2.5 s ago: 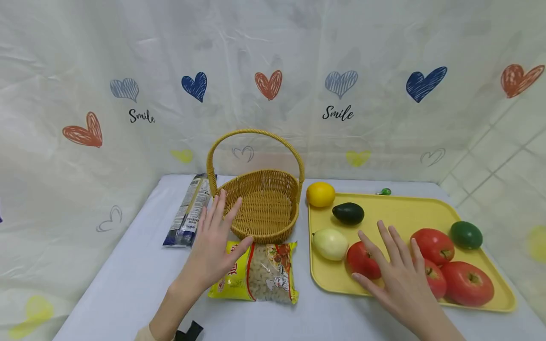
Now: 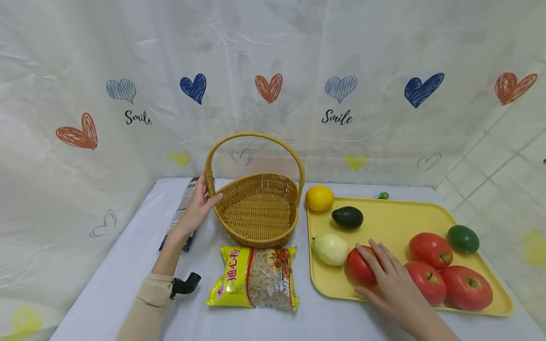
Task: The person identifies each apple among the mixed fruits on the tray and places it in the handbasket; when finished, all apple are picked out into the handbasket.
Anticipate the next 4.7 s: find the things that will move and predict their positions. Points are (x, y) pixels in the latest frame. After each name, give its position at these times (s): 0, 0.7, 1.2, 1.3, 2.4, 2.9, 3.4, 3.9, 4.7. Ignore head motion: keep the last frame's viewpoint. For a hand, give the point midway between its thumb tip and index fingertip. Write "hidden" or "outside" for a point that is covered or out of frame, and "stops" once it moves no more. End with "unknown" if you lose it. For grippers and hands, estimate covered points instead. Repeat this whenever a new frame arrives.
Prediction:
red apple: (363, 265) (363, 265) (363, 266) (363, 266) (353, 240) (333, 236) (310, 233) (286, 221) (249, 216)
right hand: (363, 270) (364, 271) (364, 271) (364, 271) (355, 245) (335, 243) (313, 237) (288, 226) (251, 219)

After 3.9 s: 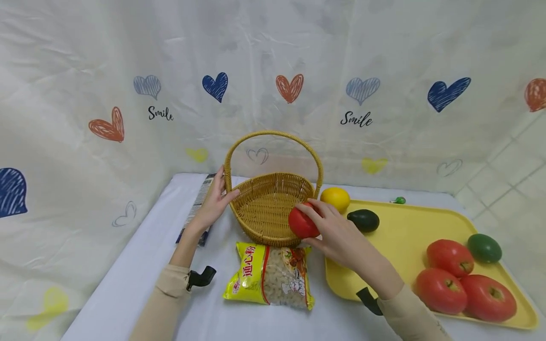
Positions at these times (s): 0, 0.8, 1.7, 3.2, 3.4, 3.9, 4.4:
red apple: (305, 221) (266, 214) (260, 215) stops
right hand: (305, 225) (267, 217) (262, 217) (320, 232) (339, 230) (391, 244) (412, 280)

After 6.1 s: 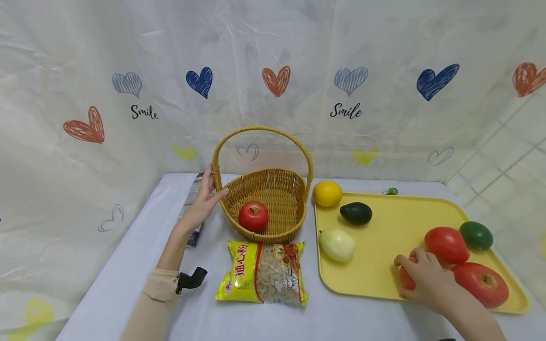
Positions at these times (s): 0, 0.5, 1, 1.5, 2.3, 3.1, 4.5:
red apple: (416, 274) (393, 264) (359, 254) (300, 232) (262, 218) stops
right hand: (405, 281) (383, 269) (346, 261) (292, 240) (256, 224) (258, 219) (297, 238)

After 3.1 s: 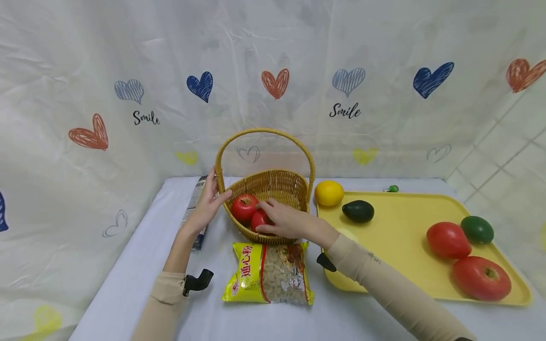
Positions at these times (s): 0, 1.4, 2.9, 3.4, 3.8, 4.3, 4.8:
red apple: (449, 240) (449, 240) (449, 240) (435, 235) (426, 232) (415, 229) (381, 210)
right hand: (262, 220) (302, 237) unknown

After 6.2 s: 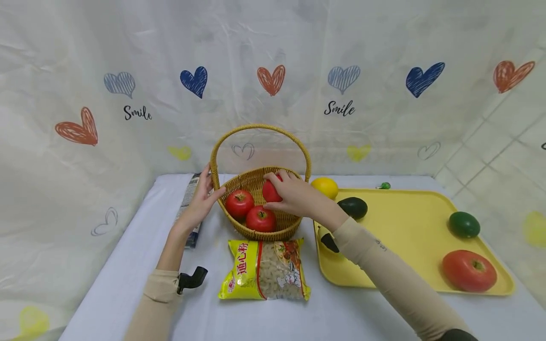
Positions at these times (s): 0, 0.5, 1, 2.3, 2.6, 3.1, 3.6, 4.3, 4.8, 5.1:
right hand: (271, 191) (263, 193) (267, 194) (273, 197) (275, 198) (289, 205) (326, 214) (406, 228) (431, 247) (443, 252)

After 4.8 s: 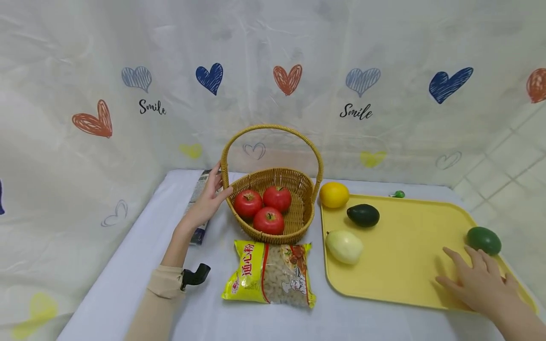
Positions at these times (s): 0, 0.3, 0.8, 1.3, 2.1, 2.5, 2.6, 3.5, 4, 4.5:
red apple: (489, 292) (489, 292) (470, 282) (456, 279) (417, 256) (386, 240) (373, 235) (290, 211) (288, 211) hidden
right hand: (447, 262) (460, 269) (455, 273) (443, 271) (417, 256) (386, 238) (371, 234) (288, 212) (287, 212) unknown

